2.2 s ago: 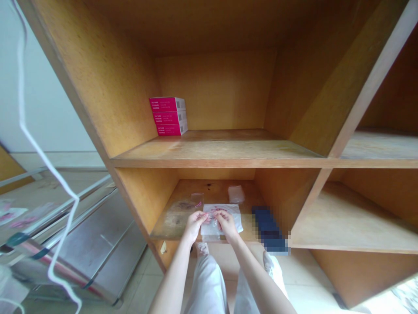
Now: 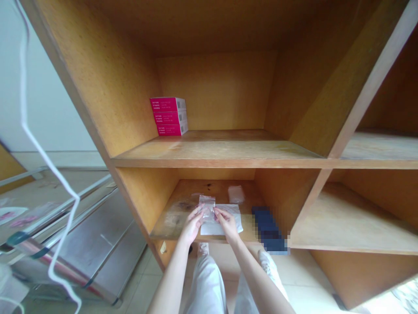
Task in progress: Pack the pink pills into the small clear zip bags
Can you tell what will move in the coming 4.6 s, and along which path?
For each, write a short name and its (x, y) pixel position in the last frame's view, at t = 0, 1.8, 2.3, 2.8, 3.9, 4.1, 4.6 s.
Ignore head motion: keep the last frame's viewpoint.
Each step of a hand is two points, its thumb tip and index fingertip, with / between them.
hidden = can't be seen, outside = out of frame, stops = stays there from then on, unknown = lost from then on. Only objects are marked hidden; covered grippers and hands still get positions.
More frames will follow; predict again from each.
small clear zip bag: (207, 209) (235, 193) stops
left hand: (204, 213)/(205, 205) (198, 211)/(201, 204) (198, 211)/(202, 204) (198, 211)/(201, 204) (197, 209)/(195, 200) (195, 207)/(194, 200) (199, 211)/(199, 210)
right hand: (217, 212)/(213, 210) (238, 190)/(238, 188) (239, 191)/(238, 191) (241, 190)/(241, 189) (230, 209)/(227, 205) stops

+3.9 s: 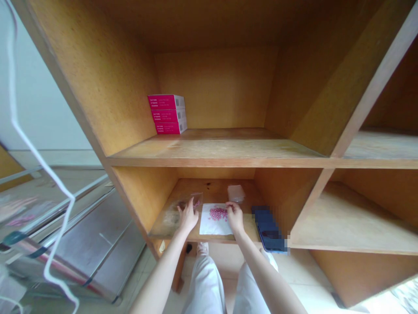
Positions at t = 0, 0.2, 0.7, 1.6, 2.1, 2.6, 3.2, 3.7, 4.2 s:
small clear zip bag: (195, 202) (195, 204) (197, 205) (197, 208) stops
left hand: (196, 209)/(194, 199) (194, 206)/(193, 200) (198, 211)/(198, 209) (195, 213)/(196, 212) stops
right hand: (230, 208)/(226, 204) (230, 208)/(226, 205) (230, 208)/(226, 204) (231, 208)/(227, 205) (206, 204)/(206, 210) (203, 210)/(201, 212) (203, 213)/(199, 215) stops

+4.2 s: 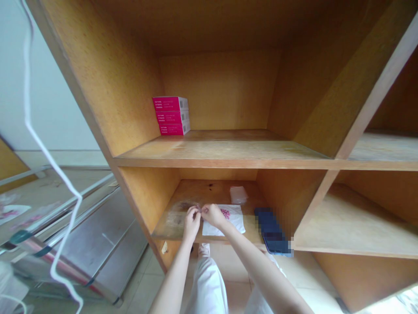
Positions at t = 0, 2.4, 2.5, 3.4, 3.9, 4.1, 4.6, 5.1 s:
small clear zip bag: (201, 210) (201, 209) (200, 209) (205, 200) (196, 211) (195, 212) (196, 211) (198, 208)
left hand: (198, 212)/(201, 214) (199, 213)/(201, 215) (199, 212)/(201, 215) (199, 211)/(196, 203) (202, 216)/(202, 202) (201, 215)/(201, 202) (199, 212)/(198, 205) (198, 211)/(196, 204)
right hand: (204, 213)/(201, 217) (201, 213)/(197, 214) (202, 213)/(197, 215) (204, 201)/(204, 199) (202, 212)/(199, 208) (202, 214)/(198, 209) (201, 212)/(199, 210) (226, 193)/(222, 192)

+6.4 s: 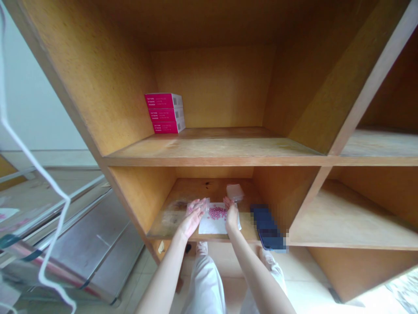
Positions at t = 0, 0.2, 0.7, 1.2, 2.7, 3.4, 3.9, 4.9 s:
small clear zip bag: (201, 207) (203, 206) (213, 209) (215, 208) (220, 205) (217, 204) (198, 210) (198, 207)
left hand: (200, 209)/(198, 201) (203, 209)/(201, 200) (217, 211)/(214, 203) (220, 212)/(219, 205) (221, 214)/(226, 199) (223, 211)/(221, 197) (205, 212)/(203, 202) (203, 212)/(201, 201)
right hand: (232, 201)/(225, 197) (233, 202)/(225, 197) (230, 200)/(222, 198) (228, 200)/(220, 198) (231, 200)/(221, 198) (232, 201)/(222, 197) (234, 202)/(224, 198) (209, 210)/(209, 210)

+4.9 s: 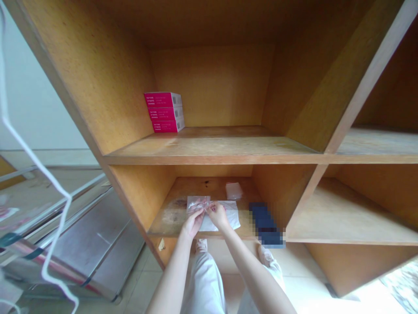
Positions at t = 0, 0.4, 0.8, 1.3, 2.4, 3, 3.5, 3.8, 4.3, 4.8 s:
small clear zip bag: (198, 205) (205, 202) (210, 209) (209, 215) (210, 219) (208, 220) (207, 221) (207, 221) stops
left hand: (203, 210)/(200, 199) (203, 210)/(203, 201) (200, 205)/(205, 202) (206, 210)/(205, 209) (208, 211)/(207, 211) (208, 211)/(206, 211) (207, 211)/(206, 212) (206, 209)/(207, 208) stops
right hand: (209, 208)/(208, 208) (216, 202)/(217, 198) (221, 202)/(219, 195) (217, 205)/(216, 207) (213, 208)/(212, 210) (212, 211)/(210, 211) (211, 211)/(210, 213) (211, 206)/(212, 212) (212, 205)/(212, 212) (214, 203)/(213, 213)

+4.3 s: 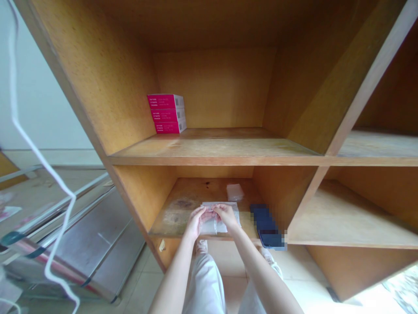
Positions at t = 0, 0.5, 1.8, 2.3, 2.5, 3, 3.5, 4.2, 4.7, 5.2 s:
small clear zip bag: (209, 221) (211, 220) (233, 189) stops
left hand: (207, 209)/(208, 208) (203, 208)/(210, 208) (200, 205)/(207, 205) (200, 206)/(207, 205) (200, 206)/(207, 206) (199, 205)/(201, 205) stops
right hand: (213, 206)/(214, 213) (215, 204)/(214, 214) (235, 184)/(235, 183) (236, 190)/(235, 187) (238, 190)/(236, 188) (239, 196)/(236, 195) (231, 208)/(229, 213) (234, 203)/(235, 199) (229, 196)/(236, 185) (232, 196)/(232, 190)

